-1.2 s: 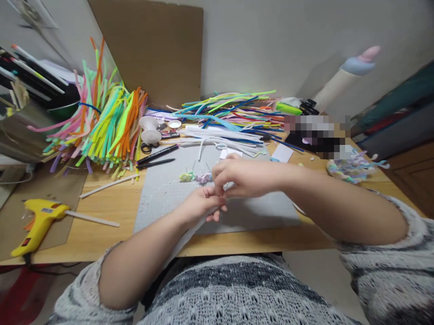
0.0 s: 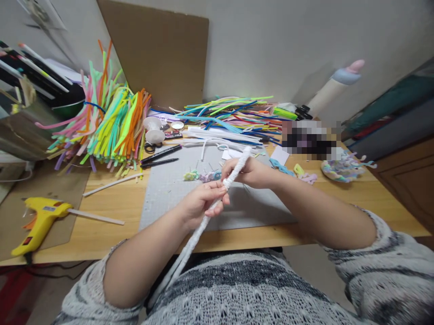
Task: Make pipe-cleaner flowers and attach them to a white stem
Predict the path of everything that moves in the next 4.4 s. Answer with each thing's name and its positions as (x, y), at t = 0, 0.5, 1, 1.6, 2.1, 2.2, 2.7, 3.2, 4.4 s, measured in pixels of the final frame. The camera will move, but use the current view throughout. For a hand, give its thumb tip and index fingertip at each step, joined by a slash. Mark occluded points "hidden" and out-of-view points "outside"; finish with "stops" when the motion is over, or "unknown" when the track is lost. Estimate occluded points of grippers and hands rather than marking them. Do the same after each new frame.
long white pipe-cleaner stem: (206, 218) (203, 216) (187, 203) (184, 202) (189, 200) (192, 201) (191, 201) (192, 200) hidden
blue pipe-cleaner flower: (217, 175) (217, 175) (217, 175) (218, 177) (236, 171) (234, 173) (237, 180) (239, 188) (238, 176)
left hand: (229, 190)/(226, 191) (229, 189)/(222, 190) (208, 169)/(205, 172) (195, 164)/(193, 163) (202, 162)/(198, 164) (206, 164)/(202, 168) stops
right hand: (225, 182)/(224, 183) (224, 186)/(224, 187) (231, 159)/(229, 162) (219, 178)/(217, 176) (240, 171)/(231, 172) (237, 175)/(227, 174) (241, 184)/(230, 181) (242, 189)/(237, 185) (242, 179)/(235, 172)

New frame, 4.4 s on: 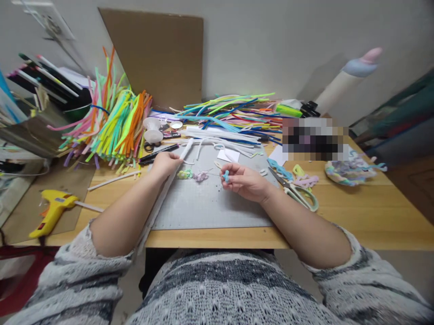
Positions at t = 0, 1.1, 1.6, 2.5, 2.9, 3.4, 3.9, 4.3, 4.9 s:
blue pipe-cleaner flower: (227, 176) (229, 186) (231, 190) (234, 191) (237, 194) (226, 180) (223, 183) stops
pink pipe-cleaner flower: (204, 175) (204, 175) (204, 175) (204, 175) (204, 175) (204, 175) (204, 175) (206, 177) (222, 190)
right hand: (228, 180)/(224, 172) (230, 189)/(227, 183) (230, 194)/(229, 188) (233, 197)/(230, 188) (234, 198)/(231, 190) (225, 181)/(225, 183) (220, 183)/(223, 187) (218, 186)/(219, 184) (226, 185)/(222, 183)

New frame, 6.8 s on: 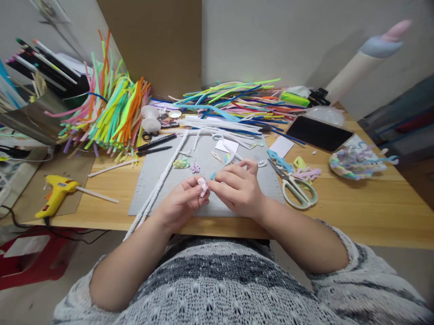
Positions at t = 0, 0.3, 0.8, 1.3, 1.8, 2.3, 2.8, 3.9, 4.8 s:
pink pipe-cleaner flower: (203, 186) (203, 196) (207, 204) (203, 187) (203, 183) (205, 194) (204, 201) stops
left hand: (205, 188)/(204, 186) (206, 199)/(204, 195) (207, 207)/(211, 202) (207, 187)/(207, 189) (208, 186)/(205, 187) (203, 198)/(206, 192) (201, 203)/(206, 201) (203, 202)/(199, 202) (201, 201)/(196, 203)
right hand: (214, 187)/(208, 188) (215, 191)/(209, 192) (217, 195)/(211, 199) (210, 188)/(210, 190) (210, 186)/(210, 188) (210, 187)/(208, 189) (212, 197)/(209, 197) (216, 196)/(217, 198) (214, 205)/(218, 206)

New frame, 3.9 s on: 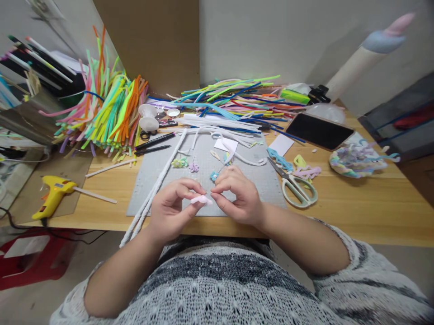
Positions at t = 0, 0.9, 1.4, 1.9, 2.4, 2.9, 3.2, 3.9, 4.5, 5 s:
pink pipe-cleaner flower: (199, 200) (199, 201) (200, 197) (206, 164) (213, 163) stops
purple pipe-cleaner flower: (193, 167) (193, 167) (193, 167) (193, 167) (196, 169) (212, 184) (215, 192) (212, 188) (209, 193) (210, 202)
left hand: (201, 202)/(198, 203) (200, 201)/(195, 204) (200, 199)/(196, 200) (193, 162)/(190, 159) (194, 164)/(194, 165) (203, 178)/(199, 179) (201, 190)/(204, 189) (195, 187)/(199, 186) (200, 194)/(203, 196) (194, 205)/(205, 204)
right hand: (214, 196)/(215, 198) (213, 205)/(217, 207) (214, 202)/(217, 203) (217, 173)/(218, 176) (221, 165)/(221, 166) (212, 188)/(209, 180) (213, 196)/(210, 187) (216, 190)/(211, 186) (212, 196)/(206, 190) (214, 202)/(206, 199)

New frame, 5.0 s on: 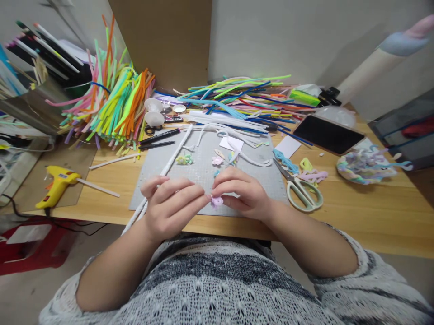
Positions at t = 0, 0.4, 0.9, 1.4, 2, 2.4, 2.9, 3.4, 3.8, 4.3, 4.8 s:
purple pipe-cleaner flower: (216, 200) (203, 187) (208, 172) (218, 189) (218, 200) (221, 199) (222, 190) (222, 190) (218, 196) (216, 194) (207, 187)
left hand: (198, 203)/(210, 202) (207, 190)/(204, 189) (206, 175)/(204, 182) (216, 190)/(213, 194) (214, 201)/(210, 202) (211, 202)/(214, 202) (211, 203)/(218, 197) (209, 202)/(218, 196) (209, 199)/(212, 192) (208, 193)/(206, 195) (184, 161)/(184, 155)
right hand: (220, 201)/(212, 198) (227, 188)/(218, 178) (223, 167)/(219, 169) (218, 189)/(216, 190) (219, 204)/(217, 199) (220, 202)/(220, 199) (224, 192)/(225, 189) (224, 192)/(224, 190) (223, 199)/(222, 199) (222, 197)/(222, 200) (207, 186)/(210, 185)

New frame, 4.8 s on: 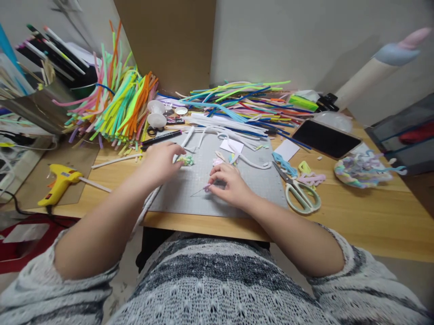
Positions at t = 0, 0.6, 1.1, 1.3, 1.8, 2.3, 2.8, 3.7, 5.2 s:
purple pipe-cleaner flower: (208, 188) (207, 177) stops
green pipe-cleaner flower: (189, 160) (202, 167) (221, 186) (220, 187) (214, 186) (212, 188) (212, 190) (217, 183) (207, 167)
left hand: (186, 162)/(186, 156) (199, 166)/(198, 165) (211, 190)/(212, 187) (204, 184)/(207, 175) (207, 189)/(207, 192) (208, 188)/(205, 191) (206, 191)/(206, 195) (208, 191)/(208, 192) (191, 161)/(190, 162)
right hand: (208, 187)/(211, 186) (220, 173)/(218, 164) (219, 190)/(217, 186) (221, 188)/(218, 186) (214, 187)/(214, 186) (213, 191)/(212, 186) (211, 194)/(211, 189) (215, 185)/(213, 185) (230, 163)/(227, 161)

